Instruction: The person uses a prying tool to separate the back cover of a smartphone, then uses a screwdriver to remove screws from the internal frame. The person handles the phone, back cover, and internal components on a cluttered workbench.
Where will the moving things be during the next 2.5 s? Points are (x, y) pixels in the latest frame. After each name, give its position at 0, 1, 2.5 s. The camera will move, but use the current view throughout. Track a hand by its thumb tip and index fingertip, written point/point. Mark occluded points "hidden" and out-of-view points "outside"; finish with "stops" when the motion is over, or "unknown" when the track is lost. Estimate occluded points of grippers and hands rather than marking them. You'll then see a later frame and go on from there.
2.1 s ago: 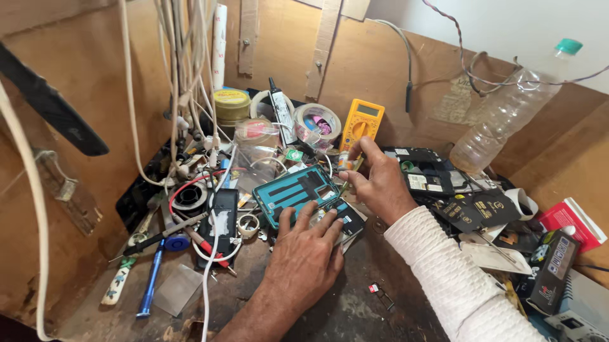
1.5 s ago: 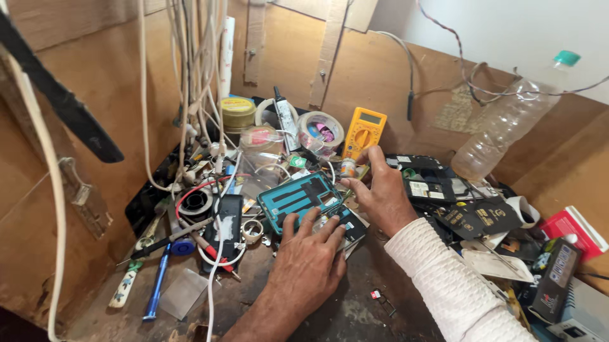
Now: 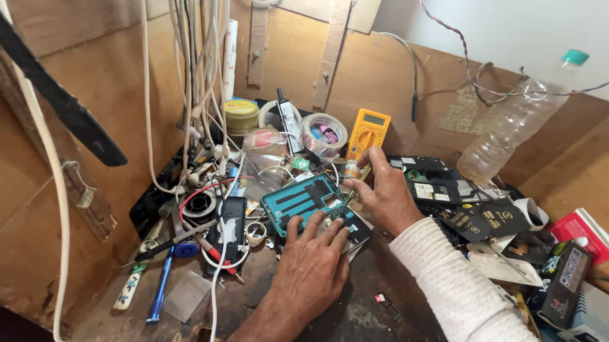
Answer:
small brass-colored screwdriver: (362, 178) (409, 234) (407, 261)
left hand: (345, 259)/(343, 229) (345, 254)/(341, 228) (340, 244)/(340, 226)
right hand: (347, 181)/(364, 165) (390, 237)/(394, 238) (393, 262)/(403, 258)

